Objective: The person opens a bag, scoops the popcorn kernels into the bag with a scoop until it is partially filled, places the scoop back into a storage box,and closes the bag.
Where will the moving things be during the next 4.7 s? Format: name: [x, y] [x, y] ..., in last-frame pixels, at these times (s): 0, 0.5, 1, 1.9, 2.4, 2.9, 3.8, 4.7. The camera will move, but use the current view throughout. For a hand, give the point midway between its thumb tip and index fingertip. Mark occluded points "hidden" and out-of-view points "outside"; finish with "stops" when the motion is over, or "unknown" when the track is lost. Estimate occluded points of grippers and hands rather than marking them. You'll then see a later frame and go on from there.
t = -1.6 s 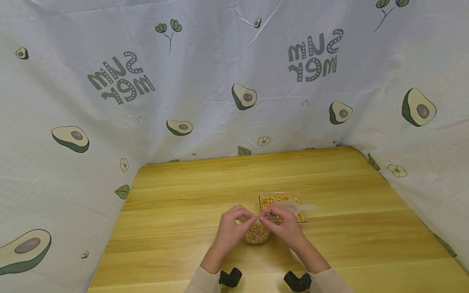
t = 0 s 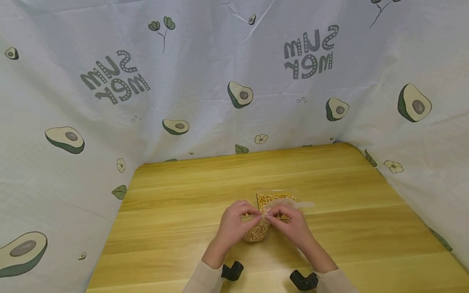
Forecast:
left hand: [271, 218] [273, 219] [273, 219] [270, 219] [267, 219] [261, 220] [248, 220] [251, 220]
right hand: [276, 220] [277, 218] [276, 218] [273, 218] [273, 219] [275, 219] [277, 218] [254, 219]

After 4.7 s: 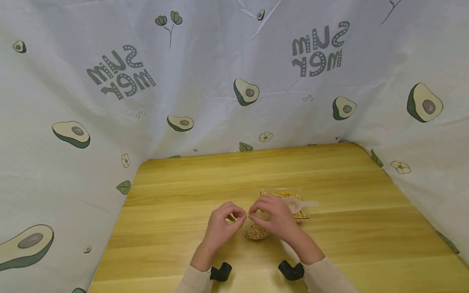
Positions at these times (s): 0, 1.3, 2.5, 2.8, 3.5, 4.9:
right hand: [258, 217] [262, 218] [269, 216] [271, 217] [276, 217] [284, 217]

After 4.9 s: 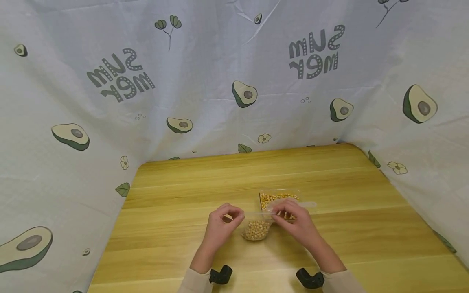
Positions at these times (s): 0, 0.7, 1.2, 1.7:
clear zip bag of popcorn kernels: [256, 227] [253, 225] [250, 224] [239, 217]
left hand: [252, 217] [248, 215] [246, 214] [234, 207]
right hand: [283, 217] [279, 214] [276, 214] [263, 206]

